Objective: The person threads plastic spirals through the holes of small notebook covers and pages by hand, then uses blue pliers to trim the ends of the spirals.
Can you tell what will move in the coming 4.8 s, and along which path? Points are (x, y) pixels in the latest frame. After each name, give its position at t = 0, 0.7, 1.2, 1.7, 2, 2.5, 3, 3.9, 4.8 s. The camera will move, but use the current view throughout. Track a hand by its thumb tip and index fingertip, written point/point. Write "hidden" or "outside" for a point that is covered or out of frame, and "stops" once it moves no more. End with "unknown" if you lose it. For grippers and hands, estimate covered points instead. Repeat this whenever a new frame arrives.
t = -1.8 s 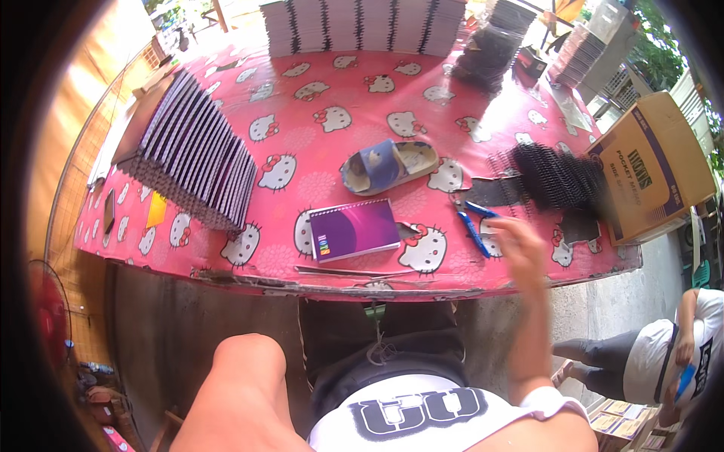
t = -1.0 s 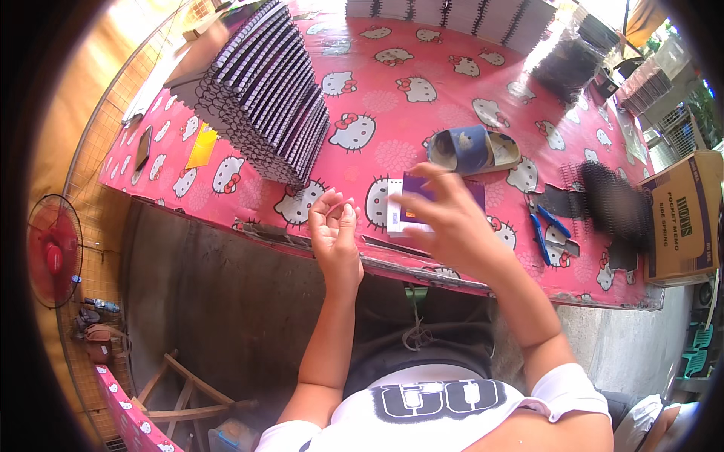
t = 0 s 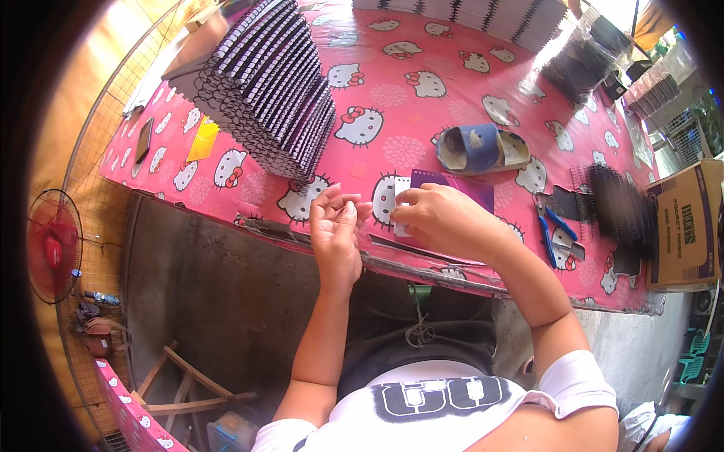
purple notebook: (451, 195) (450, 202) (437, 212) (446, 201) (438, 205) (439, 206) (438, 207) (451, 199) (452, 202)
blue slide sandal: (482, 149) (482, 149) (482, 149) (482, 149) (482, 149) (482, 149) (482, 149) (496, 118) (488, 146)
black plastic spiral: hidden hidden hidden hidden hidden (498, 213) (494, 215) (510, 214) (466, 197)
left hand: (349, 205)/(339, 186) (385, 187)/(386, 172) (415, 218)/(386, 164) (456, 206)/(455, 196) (454, 209)/(452, 199) (460, 212)/(457, 200) (452, 217)/(451, 198) (470, 208)/(464, 189) (419, 183)/(407, 151)
right hand: (414, 232)/(401, 221) (422, 246)/(414, 213) (450, 228)/(467, 209) (549, 174)/(558, 164) (513, 213)/(508, 195) (492, 220)/(489, 211) (477, 211)/(485, 201) (511, 157)/(515, 138) (493, 169)/(488, 146)

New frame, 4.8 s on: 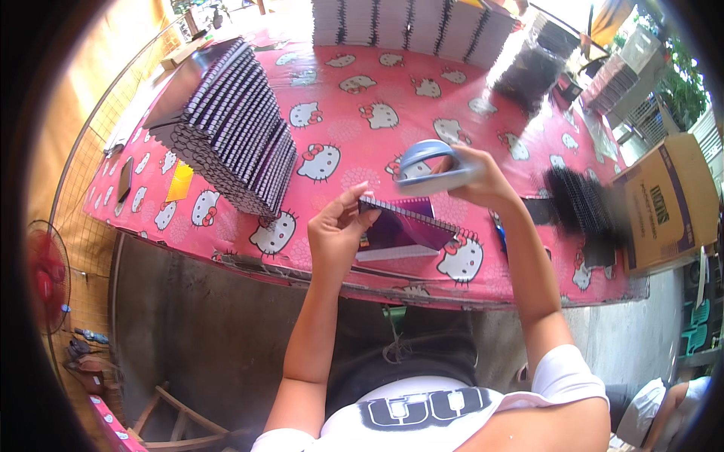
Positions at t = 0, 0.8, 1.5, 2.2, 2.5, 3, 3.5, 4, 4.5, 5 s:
purple notebook: (407, 224) (404, 223) (401, 222) (184, 79) (185, 85) (189, 79) stops
purple notebook: (394, 240) (394, 240) (394, 240) (394, 240) (394, 240) (392, 231) (391, 222) (402, 222) (391, 231) (394, 229)
blue slide sandal: (436, 167) (458, 174) stops
blue-handled pliers: (500, 232) (481, 266) (429, 270) (518, 243) stops
black plastic spiral: (421, 217) (424, 228) (413, 222) (165, 73) (168, 80) hidden hidden hidden hidden hidden
left hand: (375, 209)/(361, 181) (418, 259)/(410, 246) (390, 253)/(394, 245) (143, 96)/(144, 113) (136, 113)/(141, 108) (85, 242)/(92, 194) (317, 224)/(314, 213) (320, 226)/(317, 216) (368, 230)/(357, 208) (379, 238)/(372, 200)
right hand: (445, 188)/(438, 166) (465, 284)/(470, 253) (428, 282)/(431, 252) (451, 210)/(456, 189) (273, 32)/(281, 49) (343, 236)/(323, 217) (375, 248)/(357, 240) (373, 252)/(355, 241) (423, 237)/(429, 202) (402, 243)/(415, 228)

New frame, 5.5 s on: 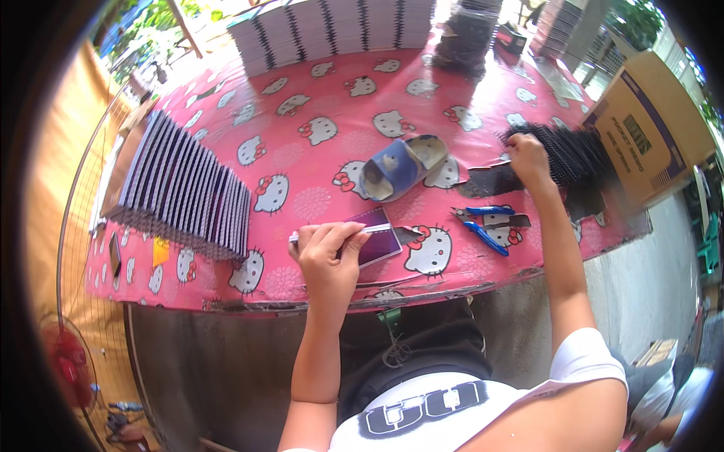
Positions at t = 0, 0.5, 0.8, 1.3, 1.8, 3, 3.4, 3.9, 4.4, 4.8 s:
purple notebook: (343, 236) (344, 242) (345, 240) (342, 245) (348, 243) (354, 236) (319, 219) (344, 232) (91, 171) (118, 169)
blue slide sandal: (404, 166) (404, 166) (404, 166) (404, 166) (401, 166) (368, 172) (408, 168) stops
blue-handled pliers: (480, 223) (480, 223) (480, 223) (480, 223) (480, 223) (480, 223) (466, 221) (376, 273) (462, 217) (467, 223)
black plastic spiral: (507, 145) (417, 228) (406, 227) (385, 234) (411, 232) (369, 218) (332, 201) (358, 228) (50, 193) (97, 174)
left hand: (363, 234)/(357, 224) (364, 237)/(359, 228) (368, 240)/(359, 228) (363, 245)/(356, 230) (369, 243)/(362, 230) (327, 240)/(314, 221) (338, 253)/(324, 246) (355, 260)/(347, 254) (66, 220)/(71, 231) (82, 149)/(63, 148)
right hand: (511, 146)/(511, 138) (401, 230)/(396, 216) (392, 232)/(394, 223) (377, 240)/(381, 225) (424, 172)/(416, 144) (400, 179)/(396, 157) (468, 223)/(475, 189) (384, 284)/(384, 255) (461, 225)/(466, 201) (124, 140)/(61, 127)

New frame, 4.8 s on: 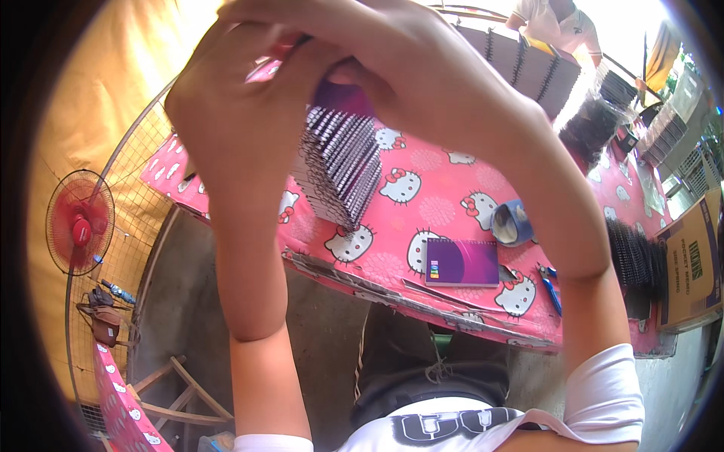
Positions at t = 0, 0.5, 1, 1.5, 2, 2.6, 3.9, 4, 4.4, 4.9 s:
purple notebook: (328, 85) (304, 84) (288, 87) stops
purple notebook: (462, 262) (462, 262) (458, 268) (460, 265) (466, 293) (469, 272) (461, 274) (458, 275) (454, 275) (465, 276)
blue slide sandal: (512, 223) (512, 223) (512, 223) (512, 223) (512, 223) (512, 223) (512, 223) (512, 223) (512, 223) (518, 202)
black plastic spiral: (275, 73) (324, 100) (316, 91) stops
black plastic spiral: hidden hidden hidden hidden hidden (596, 229) (505, 283) (497, 284) (490, 282) (520, 286)
left hand: (306, 35)/(274, 16) (247, 84)/(248, 104) (402, 243)/(385, 215) (431, 267)/(428, 236) (437, 291)/(434, 281) (477, 276)/(477, 271) (471, 285)/(474, 275) (470, 285)/(473, 275) (476, 285)/(474, 276) (474, 288)/(468, 273)
right hand: (361, 65)/outside (330, 54)/(348, 34) (452, 272)/(448, 243) (471, 282)/(481, 263) (463, 298)/(480, 287) (594, 230)/(597, 230) (490, 287)/(498, 275) (487, 287)/(494, 276) (486, 286)/(490, 281) (525, 230)/(530, 203)

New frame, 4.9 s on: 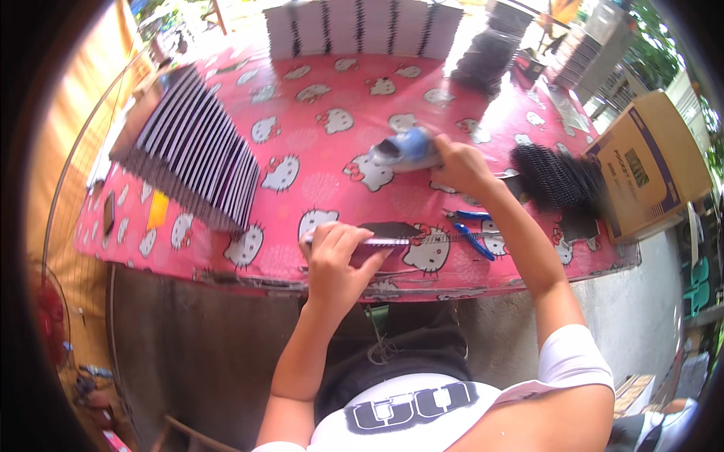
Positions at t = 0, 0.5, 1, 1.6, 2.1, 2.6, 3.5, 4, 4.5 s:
purple notebook: (362, 244) (376, 241) (367, 251) (334, 223) (325, 223) (308, 207) (160, 111) (140, 115) (140, 115)
blue slide sandal: (409, 150) (430, 191) (370, 210) (411, 161) stops
blue-handled pliers: (467, 227) (467, 227) (467, 227) (449, 229) (335, 268) (314, 252) (251, 157) (161, 138) (167, 139)
black plastic spiral: (428, 240) (401, 242) (378, 243) (343, 219) (338, 213) (317, 200) (140, 106) (123, 119) (123, 119)
left hand: (380, 254)/(366, 240) (379, 246)/(356, 229) (332, 250)/(317, 224) (342, 245)/(328, 244) (333, 254)/(327, 247) (316, 239)/(307, 234) (118, 133)/(113, 131) (154, 157)/(143, 161) (152, 159)/(147, 165)
right hand: (431, 178)/(431, 149) (430, 209)/(420, 180) (393, 210)/(389, 185) (452, 248)/(459, 218) (368, 284)/(369, 244) (351, 274)/(349, 238) (270, 177)/(278, 161) (185, 161)/(194, 114) (190, 160)/(229, 121)

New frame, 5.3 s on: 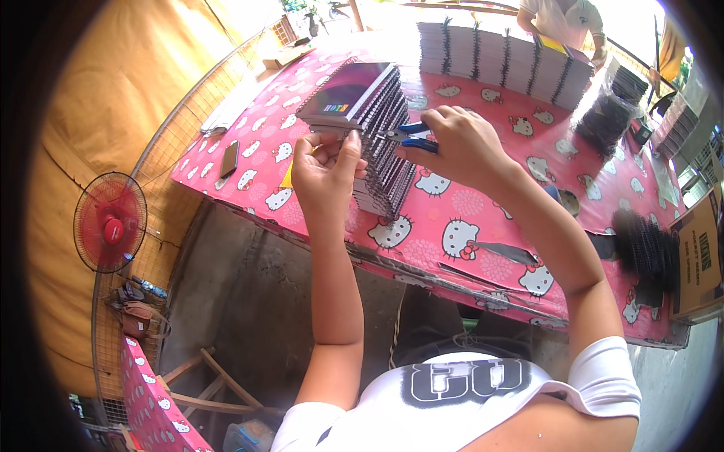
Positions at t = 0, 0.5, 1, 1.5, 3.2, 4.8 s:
blue-handled pliers: (408, 136) (412, 137) (406, 138) (408, 143) (405, 171) (414, 183)
left hand: (354, 134)/(339, 137) (362, 142)/(343, 139) (367, 145)/(349, 145) (367, 146)/(345, 140) (373, 165)/(352, 158) (368, 183)/(349, 176)
right hand: (399, 151)/(431, 130) (401, 153)/(434, 132) (397, 150)/(427, 128) (399, 155)/(429, 137) (399, 180)/(425, 165) (405, 195)/(431, 183)

